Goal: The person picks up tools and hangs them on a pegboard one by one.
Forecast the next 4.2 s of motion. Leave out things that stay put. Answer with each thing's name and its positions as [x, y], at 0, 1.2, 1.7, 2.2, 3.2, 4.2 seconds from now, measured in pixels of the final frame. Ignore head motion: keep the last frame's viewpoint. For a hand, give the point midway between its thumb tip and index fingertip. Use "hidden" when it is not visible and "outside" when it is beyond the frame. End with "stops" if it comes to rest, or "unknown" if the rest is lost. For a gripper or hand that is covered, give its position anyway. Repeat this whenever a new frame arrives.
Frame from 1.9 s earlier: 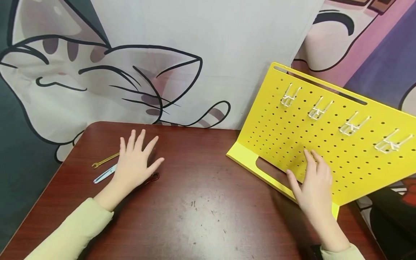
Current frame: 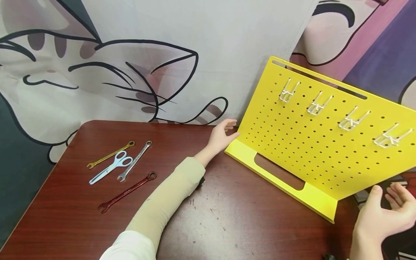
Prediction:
yellow pegboard stand: [311, 133] [311, 133] [297, 129] [275, 121] [237, 110] [222, 107]
left hand: [238, 127] [243, 126] [231, 125] [212, 125] [176, 123] [162, 123]
right hand: [393, 185] [367, 178] [354, 169] [330, 152] [291, 128] [275, 123]

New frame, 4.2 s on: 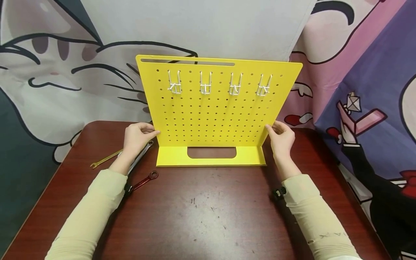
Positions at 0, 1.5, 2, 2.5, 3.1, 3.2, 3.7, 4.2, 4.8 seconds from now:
left hand: [155, 131] [154, 131] [155, 131] [154, 131] [129, 138] [122, 140] [110, 151] [110, 154] [111, 155]
right hand: [269, 122] [297, 59] [283, 59] [281, 63] stops

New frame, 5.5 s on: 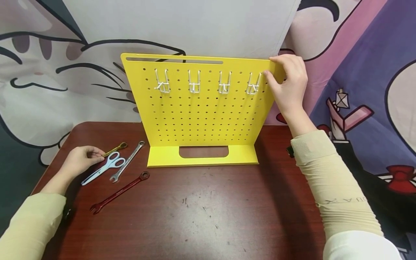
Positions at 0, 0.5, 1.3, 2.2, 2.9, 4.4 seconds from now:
gold wrench: [106, 155] [103, 153] [123, 140] [146, 120] [153, 112] [165, 103]
left hand: [100, 158] [96, 156] [118, 143] [144, 122] [151, 114] [152, 120]

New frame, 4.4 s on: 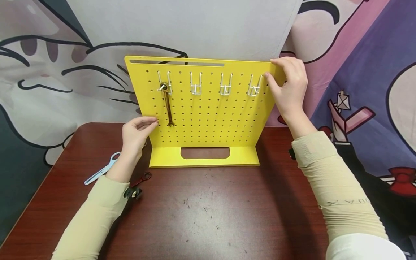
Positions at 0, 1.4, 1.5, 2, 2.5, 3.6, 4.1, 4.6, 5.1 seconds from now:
light blue scissors: [107, 168] [107, 168] [109, 166] [109, 166] [109, 165] [109, 166] [122, 155] [143, 141] [170, 123]
left hand: [154, 120] [106, 166] [105, 168] [102, 171] [102, 171] [105, 170] [120, 158] [142, 144] [168, 128]

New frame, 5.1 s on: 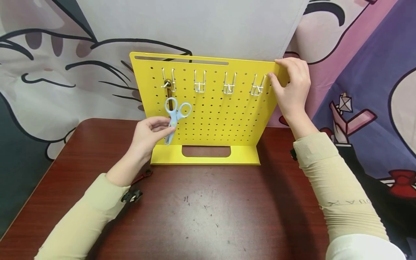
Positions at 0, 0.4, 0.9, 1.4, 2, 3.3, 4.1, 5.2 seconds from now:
light blue scissors: [174, 121] [187, 105] [189, 101] [193, 102] [197, 100] stops
left hand: [171, 125] [185, 112] [189, 105] [194, 106] [192, 111] [139, 146] [131, 155] [132, 156]

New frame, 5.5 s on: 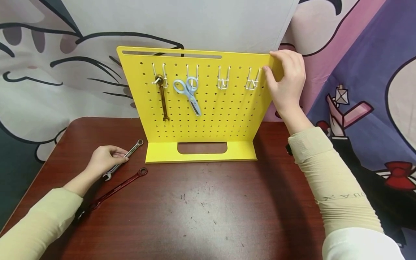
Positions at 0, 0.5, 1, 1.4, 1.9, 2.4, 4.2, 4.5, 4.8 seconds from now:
silver wrench: [124, 160] [121, 161] [130, 152] [150, 145] [178, 137] [200, 125] [220, 104] [219, 101] [219, 101]
left hand: [125, 157] [123, 158] [129, 150] [150, 144] [176, 137] [200, 126] [218, 104] [215, 104] [212, 114]

